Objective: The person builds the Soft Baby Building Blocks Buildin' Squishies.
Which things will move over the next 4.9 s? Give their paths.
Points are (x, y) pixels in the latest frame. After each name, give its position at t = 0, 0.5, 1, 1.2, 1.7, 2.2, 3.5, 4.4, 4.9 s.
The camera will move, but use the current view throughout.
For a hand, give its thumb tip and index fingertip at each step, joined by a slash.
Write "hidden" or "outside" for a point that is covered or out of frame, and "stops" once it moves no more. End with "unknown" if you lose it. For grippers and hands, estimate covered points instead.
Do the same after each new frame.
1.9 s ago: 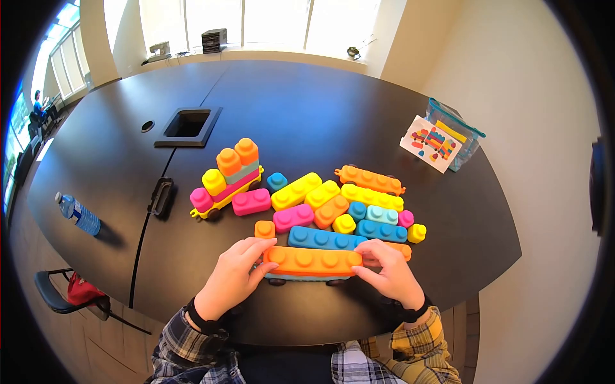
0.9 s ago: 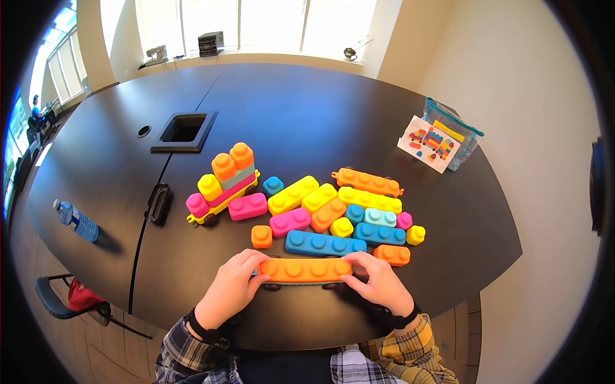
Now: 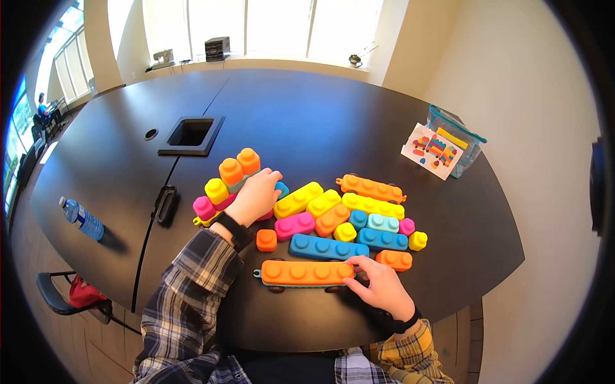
small teal one-stud block: (281, 190) (277, 195) (271, 268) stops
yellow three-stud block: (298, 200) (298, 200) (298, 200) (298, 200) (298, 200) (298, 200) (305, 185) (319, 269) (317, 269)
left hand: (279, 189)/(278, 178) (272, 198)/(277, 183) (267, 276)/(277, 255) (269, 277)/(280, 256) (279, 284)/(282, 255) (280, 286)/(284, 255) (274, 277)/(272, 259) stops
right hand: (344, 277)/(349, 262) (344, 277)/(348, 261) (343, 278)/(347, 261) (343, 277)/(347, 261) (343, 278)/(347, 262) (344, 278)/(347, 262) (328, 174)/(328, 162) (337, 277)/(331, 254) (331, 279)/(325, 256)

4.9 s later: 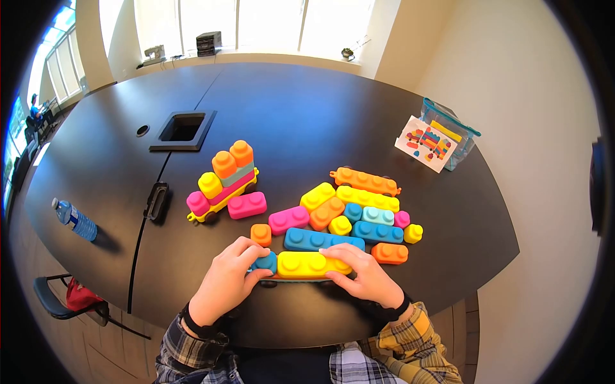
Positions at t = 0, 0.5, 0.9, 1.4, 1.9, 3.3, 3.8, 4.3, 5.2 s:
pink two-stud block: (247, 204) (247, 204) (248, 204) (253, 209) (274, 258) stops
pink two-stud block: (288, 220) (288, 220) (288, 220) (288, 220) (288, 220) (289, 218) (335, 252) (329, 259) (331, 260)
left hand: (268, 270)/(265, 252) (269, 272)/(268, 250) (248, 219)/(246, 194) (242, 217)/(247, 199) (258, 272)/(276, 247) (269, 271)/(265, 242) (270, 272)/(266, 242) stops
right hand: (327, 273)/(321, 250) (341, 273)/(342, 249) (338, 273)/(341, 248) (337, 273)/(338, 249) (335, 274)/(336, 248) (299, 216)/(297, 204) (347, 252)/(348, 236) (330, 268)/(326, 244) (338, 268)/(343, 242)

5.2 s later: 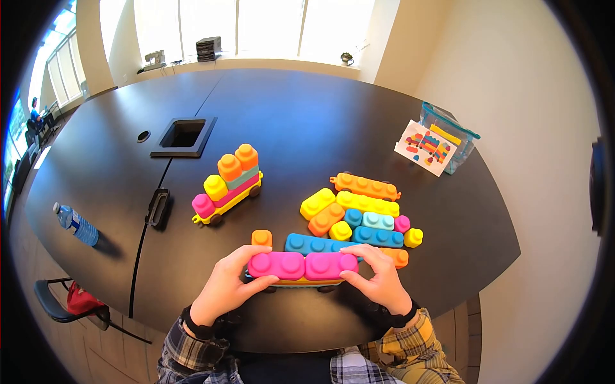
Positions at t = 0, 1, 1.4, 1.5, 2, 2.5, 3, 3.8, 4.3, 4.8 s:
pink two-stud block: (277, 265) (277, 266) (281, 261) (283, 266) (282, 275) (284, 275) (286, 276) (279, 277) (279, 276) (288, 277)
long blue four-stud block: (322, 245) (322, 245) (335, 221) (319, 243) (310, 252) stops
left hand: (275, 277)/(268, 248) (276, 277)/(268, 249) (279, 272)/(271, 242) (282, 275)/(270, 239) (276, 274)/(265, 232) (273, 276)/(264, 233) (270, 273)/(266, 235) (268, 245)/(275, 231) (258, 243)/(258, 210) (279, 277)/(279, 221)
right hand: (338, 273)/(343, 248) (350, 260)/(347, 241) (364, 244)/(369, 216) (356, 257)/(357, 229) (343, 264)/(338, 235) (340, 268)/(334, 242) (342, 265)/(334, 243) (339, 264)/(344, 235) stops

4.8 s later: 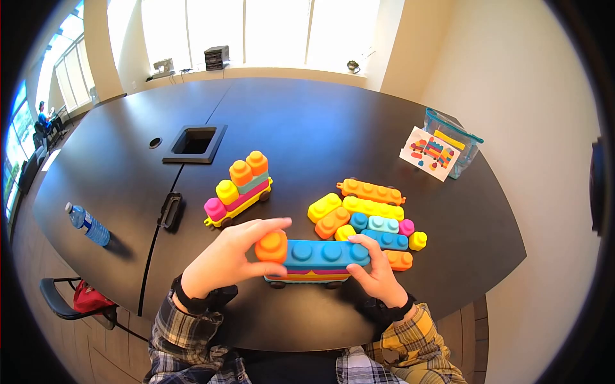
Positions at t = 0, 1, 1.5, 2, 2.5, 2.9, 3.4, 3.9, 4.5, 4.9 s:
long orange four-stud block: (307, 279) (319, 171) (313, 171) (311, 182) stops
light blue wheeled base: (307, 282) (317, 178) (312, 178) (310, 189) stops
small teal one-stud block: hidden (291, 154) (287, 162) (287, 174) stops
yellow three-stud block: (316, 276) (325, 162) (319, 164) (319, 175) stops
pink two-stud block: (296, 272) (303, 146) (295, 154) (296, 166) stops
pink two-stud block: (332, 272) (342, 154) (330, 155) (333, 166) stops
long blue four-stud block: (314, 253) (325, 136) (314, 141) (316, 152) stops
small orange one-stud block: (272, 247) (298, 115) (286, 127) (287, 140) stops
yellow wagon with stacked blocks: (239, 193) (239, 193) (239, 193) (239, 193) (252, 186) (240, 195) stops
orange wheeled base: (372, 192) (372, 192) (372, 192) (372, 192) (372, 192) (376, 187) (390, 168) (315, 263) (326, 266) (327, 265)
left hand: (287, 274)/(288, 222) (293, 162)/(282, 138) (291, 167)/(273, 146) (256, 156)/(252, 131) (249, 178)/(249, 154) (271, 194)/(275, 168) (278, 235)/(280, 208) (295, 281)/(301, 251) (292, 283)/(298, 259) (293, 284)/(298, 260)
right hand: (342, 266)/(349, 234) (341, 166)/(348, 144) (332, 164)/(336, 143) (337, 176)/(338, 153) (337, 177)/(340, 157) (382, 198)/(379, 181) (402, 190)/(403, 169) (330, 276)/(325, 255) (350, 273)/(349, 260) (357, 266)/(358, 252)

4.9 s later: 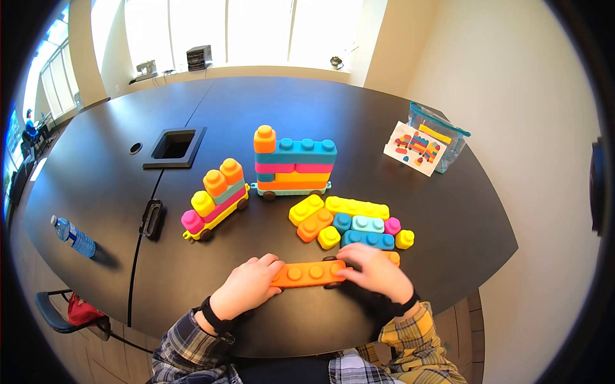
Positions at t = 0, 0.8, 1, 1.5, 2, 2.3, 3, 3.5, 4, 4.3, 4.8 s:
orange wheeled base: (307, 274) (302, 278) (299, 283) (297, 288) (293, 288) (289, 289) (296, 288) stops
blue three-stud block: (368, 240) (365, 238) (322, 264) (295, 277) (289, 277) stops
small yellow one-stud block: (405, 239) (405, 239) (405, 239) (405, 239) (405, 239) (405, 239) (406, 237) (336, 272) (331, 275) stops
left hand: (277, 289)/(281, 265) (271, 278)/(274, 247) (274, 283)/(273, 244) (267, 286)/(271, 267) stops
right hand: (342, 269)/(342, 254) (387, 241)/(396, 229) (351, 264)/(359, 250) (319, 278)/(327, 265) (311, 279)/(321, 268) (309, 279)/(316, 268) (408, 243)/(411, 227) (340, 281)/(336, 256) (330, 287)/(328, 261) (330, 287)/(328, 260) (340, 252)/(337, 229)

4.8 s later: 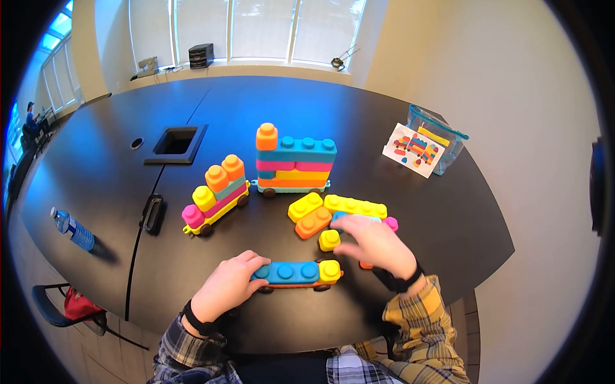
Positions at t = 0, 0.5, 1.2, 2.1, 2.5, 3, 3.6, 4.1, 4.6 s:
orange wheeled base: (297, 285) (296, 287) (283, 286) (296, 285) stops
blue three-stud block: (285, 273) (284, 274) (281, 281) (303, 273) (303, 273) (300, 274) (288, 282) stops
orange two-stud block: (313, 223) (312, 222) (274, 267) stops
orange two-stud block: (367, 264) (367, 264) (367, 264) (367, 264) (377, 258) (329, 264) (317, 266) stops
left hand: (266, 282)/(269, 262) (262, 283)/(260, 262) (262, 278)/(259, 249) (271, 282)/(270, 254) stops
right hand: (338, 248)/(336, 226) (328, 213)/(324, 207) (287, 273)/(291, 253) (348, 263)/(352, 240) (379, 266)/(380, 248) (334, 278)/(332, 250) (320, 278)/(315, 252) stops

